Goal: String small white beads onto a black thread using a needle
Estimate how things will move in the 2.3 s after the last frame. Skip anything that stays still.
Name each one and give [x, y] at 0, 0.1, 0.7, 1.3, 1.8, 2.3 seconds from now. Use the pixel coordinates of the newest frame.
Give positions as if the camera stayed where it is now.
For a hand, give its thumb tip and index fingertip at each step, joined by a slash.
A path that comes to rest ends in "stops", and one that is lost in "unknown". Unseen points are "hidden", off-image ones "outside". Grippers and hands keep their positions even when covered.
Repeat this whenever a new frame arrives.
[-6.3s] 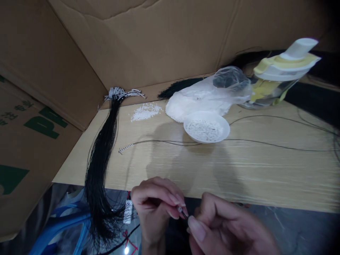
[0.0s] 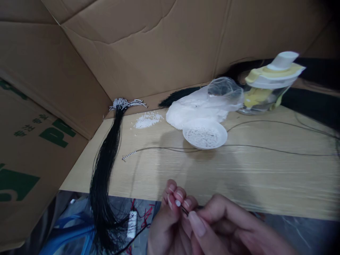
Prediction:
black beaded thread with needle tip: hidden [185, 210] [187, 213] [188, 215] [191, 221] [193, 223]
small white bead: [178, 203] [179, 202] [180, 205] [182, 208] [186, 213] [188, 216]
left hand: [173, 195]/[169, 189] [172, 194]/[171, 190] [174, 201]/[170, 193] [175, 202]/[174, 195] [181, 210]/[177, 200] [183, 212]/[178, 203]

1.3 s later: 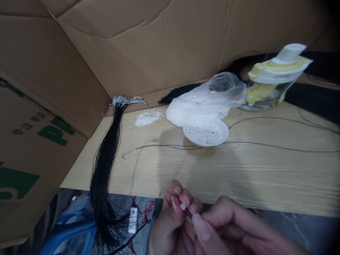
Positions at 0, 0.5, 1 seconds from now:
black beaded thread with needle tip: [189, 214] [192, 220] [194, 222]
small white bead: [183, 207] [187, 212] [189, 215]
left hand: [176, 201]/[175, 194] [181, 209]/[178, 198] [184, 211]/[178, 202]
right hand: [187, 218]/[199, 247] [179, 216]/outside [189, 222]/outside

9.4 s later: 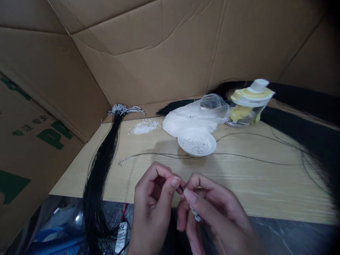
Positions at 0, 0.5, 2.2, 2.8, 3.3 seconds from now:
black beaded thread with needle tip: [192, 209] [191, 209] [224, 118] [255, 95] [267, 83]
left hand: [177, 172]/[177, 186] [171, 171]/[173, 172] [139, 126]/[137, 125] [140, 131]/[139, 133] [141, 131]/[140, 133]
right hand: [181, 183]/[183, 200] [179, 183]/[181, 201] [205, 26]/[211, 34] outside/[224, 25] outside/[225, 31]

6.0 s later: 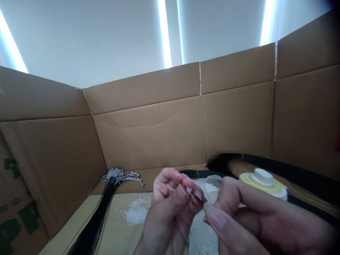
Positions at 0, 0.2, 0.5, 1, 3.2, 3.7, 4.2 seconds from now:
black beaded thread with needle tip: hidden [199, 201] [199, 201] [200, 202] [201, 204] [187, 183] [204, 214]
small white bead: [189, 190] [189, 190] [189, 191] [189, 192] [196, 200] hidden hidden
left hand: [187, 187]/[176, 178] [186, 188]/[175, 179] [184, 186]/[174, 177] [185, 189]/[175, 181] [192, 194]/[187, 181] [181, 175]/[176, 163] [174, 167]/[164, 161]

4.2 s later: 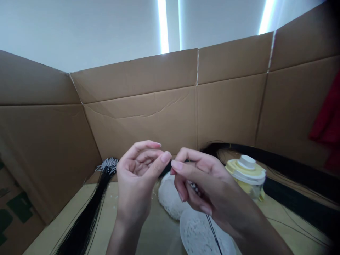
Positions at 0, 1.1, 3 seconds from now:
black beaded thread with needle tip: [198, 193] [183, 190] [203, 218]
left hand: [170, 152]/[160, 147] [164, 146]/[152, 146] [152, 161]/[150, 164]
right hand: [168, 158]/[178, 176] [165, 154]/[165, 168] [167, 159]/[177, 172]

